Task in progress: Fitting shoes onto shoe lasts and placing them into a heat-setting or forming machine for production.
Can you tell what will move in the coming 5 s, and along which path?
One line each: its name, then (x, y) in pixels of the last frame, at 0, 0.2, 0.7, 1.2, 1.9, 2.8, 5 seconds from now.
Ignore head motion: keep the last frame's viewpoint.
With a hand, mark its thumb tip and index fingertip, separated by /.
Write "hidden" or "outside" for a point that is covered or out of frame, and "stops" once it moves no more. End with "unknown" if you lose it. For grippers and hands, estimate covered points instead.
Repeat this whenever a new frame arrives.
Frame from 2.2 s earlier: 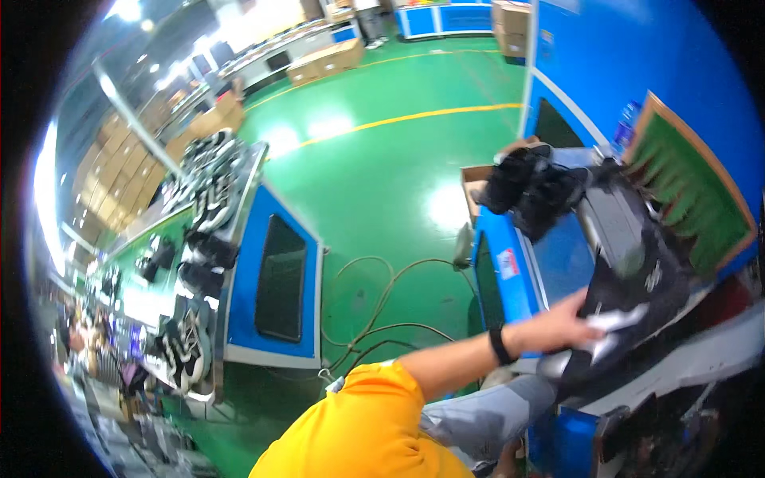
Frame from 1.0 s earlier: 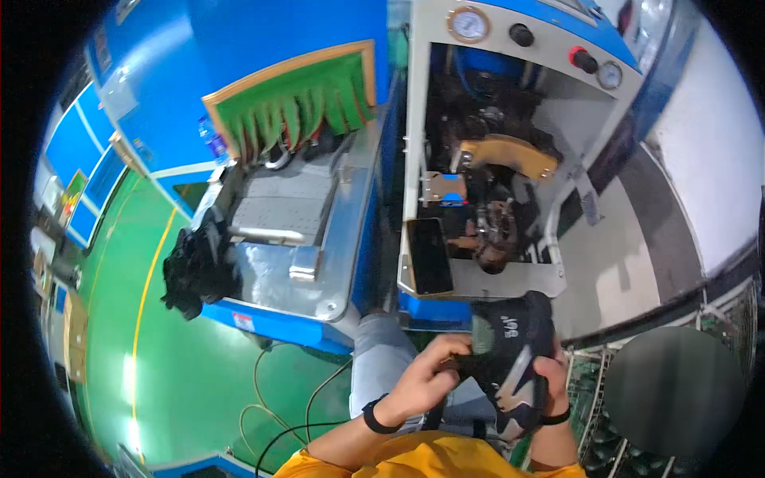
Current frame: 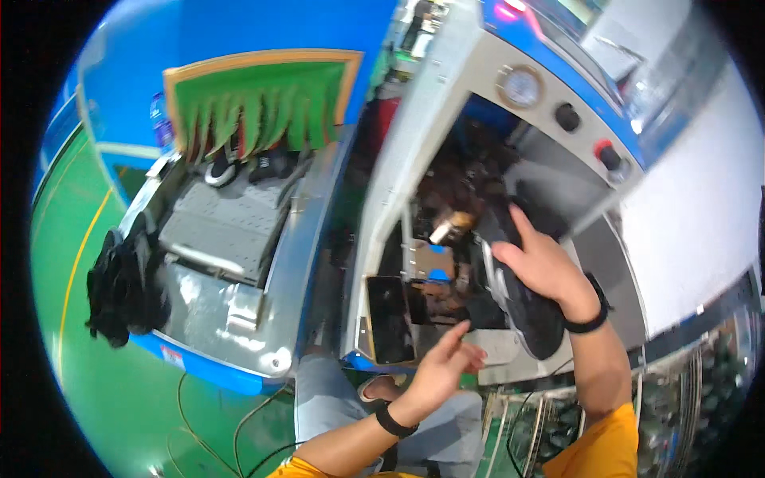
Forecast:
black sneaker with silver stripe: (520, 281) (525, 279) (548, 338) (438, 437) (409, 445) hidden (167, 286)
green shoe last: hidden hidden (511, 274) (519, 316) (521, 477) hidden hidden
left hand: (469, 348)/(465, 325) (478, 369)/(482, 369) (477, 405)/(483, 401) (434, 437)/(422, 429) (398, 466)/(398, 455) (305, 453)/(307, 437) (172, 332)/(160, 329)
right hand: (498, 245)/(518, 209) (510, 256)/(528, 212) (531, 373)/(593, 324) (549, 350)/(520, 323) outside (498, 462)/(492, 462) (471, 405)/(467, 407)

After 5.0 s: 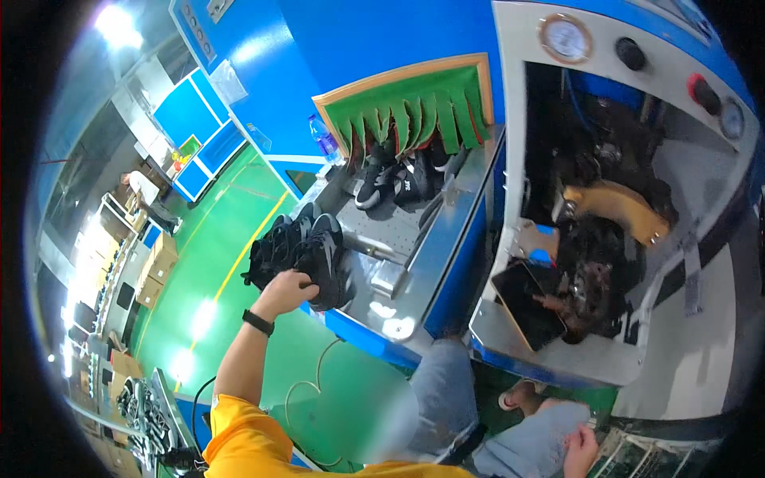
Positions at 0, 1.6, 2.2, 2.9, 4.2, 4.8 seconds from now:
black sneaker with silver stripe: (375, 182) (463, 462) (554, 450) (605, 286) (476, 460) (510, 455)
green shoe last: hidden (499, 410) (534, 423) hidden (619, 320) (594, 468)
left hand: (315, 291)/(307, 289) (478, 473)/(515, 405) outside (537, 341)/(549, 357) (516, 433)/(520, 443) (489, 439)/(489, 435)
right hand: (579, 432)/(575, 434) (509, 470)/(543, 422) (602, 467)/(633, 377) (626, 278)/(643, 206) (566, 474)/(639, 404) outside

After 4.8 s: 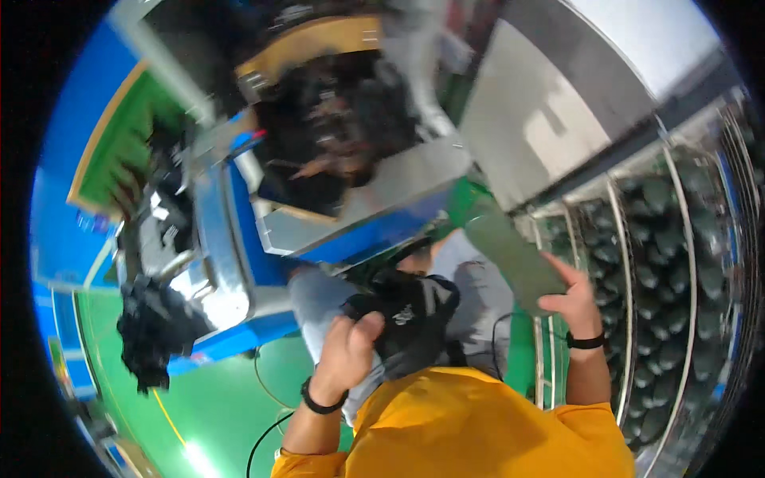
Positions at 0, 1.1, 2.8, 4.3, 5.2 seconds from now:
black sneaker with silver stripe: (406, 317) (469, 297) (176, 333) hidden hidden
green shoe last: (514, 257) (566, 344) hidden hidden hidden
black sneaker with white stripe: (161, 221) (161, 221) (161, 221) (174, 207) (137, 201)
left hand: (375, 322)/(378, 318) (461, 337)/(445, 323) (190, 372)/(182, 374) (162, 180)/(152, 185) (136, 230)/(137, 224)
right hand: (541, 301)/(542, 252) (580, 365)/(568, 358) (506, 234)/(501, 234) (475, 269)/(472, 263) (413, 275)/(408, 259)

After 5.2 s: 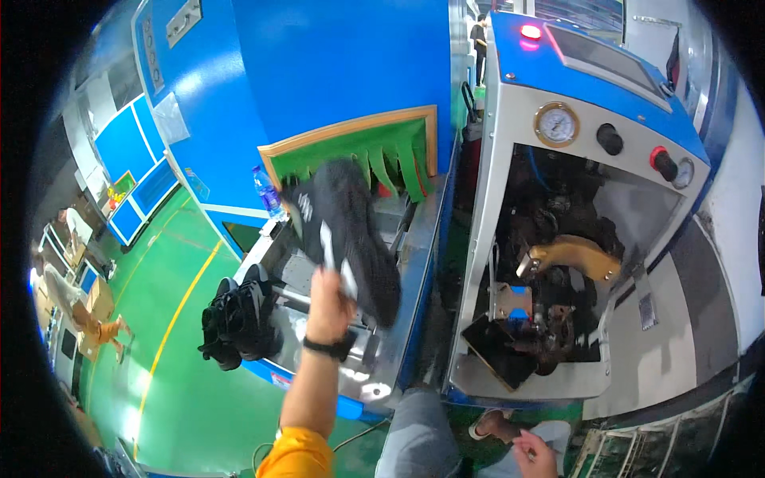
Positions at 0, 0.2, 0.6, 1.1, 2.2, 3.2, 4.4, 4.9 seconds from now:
black sneaker with white stripe: (344, 239) (460, 439) (522, 463) (606, 384) (591, 310) (568, 404) (488, 459) (495, 464)
green shoe last: hidden hidden hidden hidden hidden (599, 335) outside hidden
left hand: (339, 270)/(340, 263) (449, 452)/(447, 411) (497, 466)/(483, 459) (490, 427)/(499, 435) (506, 451)/(509, 455) (572, 382)/(557, 368) (484, 474)/(479, 462) outside/(494, 472)
right hand: (518, 447)/(520, 433) outside/(540, 421) outside/(569, 432) (623, 395)/(648, 329) (576, 301)/(611, 242) (554, 438)/(605, 397) outside unknown

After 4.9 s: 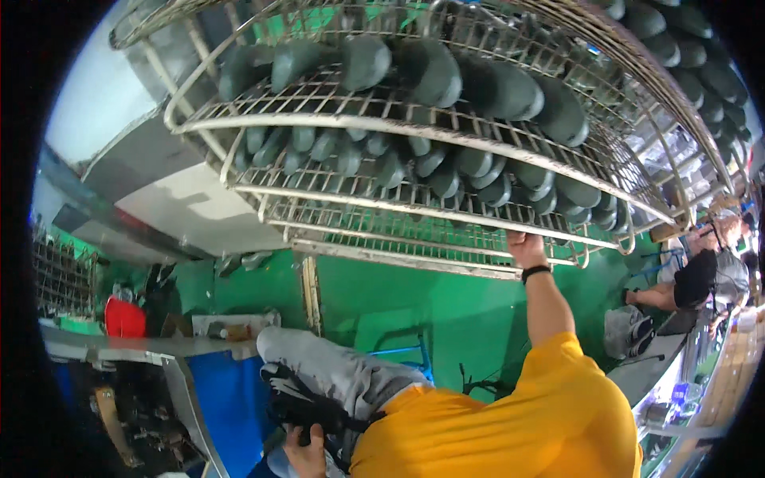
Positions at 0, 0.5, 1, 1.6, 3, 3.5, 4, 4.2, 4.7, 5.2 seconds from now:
black sneaker with white stripe: (305, 409) outside outside stops
black sneaker with white stripe: outside outside outside outside (291, 445) (140, 451) (125, 438) (127, 437) (135, 457) (275, 454)
green shoe last: hidden hidden hidden hidden outside outside outside outside (133, 472) (133, 472)
left hand: (318, 430)/(302, 424) outside outside outside outside/(283, 473) outside (189, 473)/(191, 465) (183, 464)/(186, 454) (205, 468)/(209, 458) (270, 467)/(272, 446)
right hand: (525, 222)/(517, 224) (414, 258)/(416, 259) (299, 333)/(304, 326) (307, 350)/(297, 340) (292, 411)/(296, 414) (143, 460)/(101, 425) (122, 444)/(97, 419) (122, 437)/(93, 417) unknown

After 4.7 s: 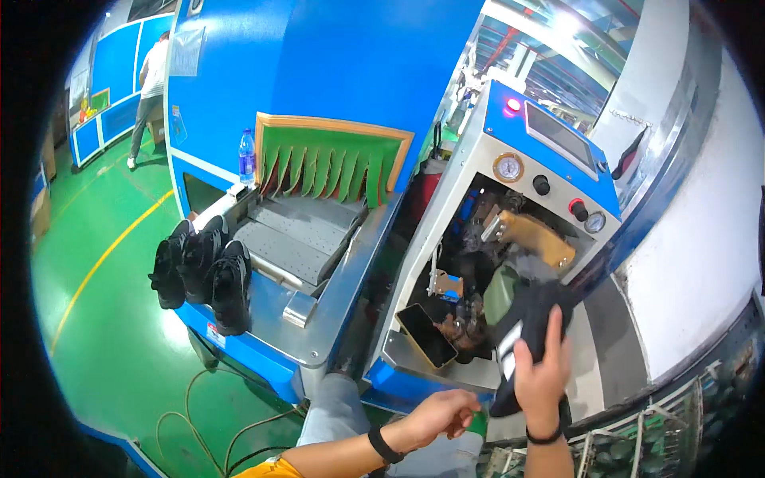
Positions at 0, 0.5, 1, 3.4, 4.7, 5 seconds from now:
black sneaker with white stripe: (532, 341) (448, 459) (417, 466) (322, 361) hidden hidden
green shoe last: (500, 294) (500, 294) (526, 427) hidden hidden hidden
left hand: (474, 397)/(479, 406) (439, 451)/(441, 450) (395, 470)/(397, 458) (258, 376)/(247, 357) unknown
right hand: (524, 349)/(560, 312) (548, 389)/(534, 374) (536, 450)/(532, 432) outside (452, 430)/(451, 425) (460, 446)/(462, 437)

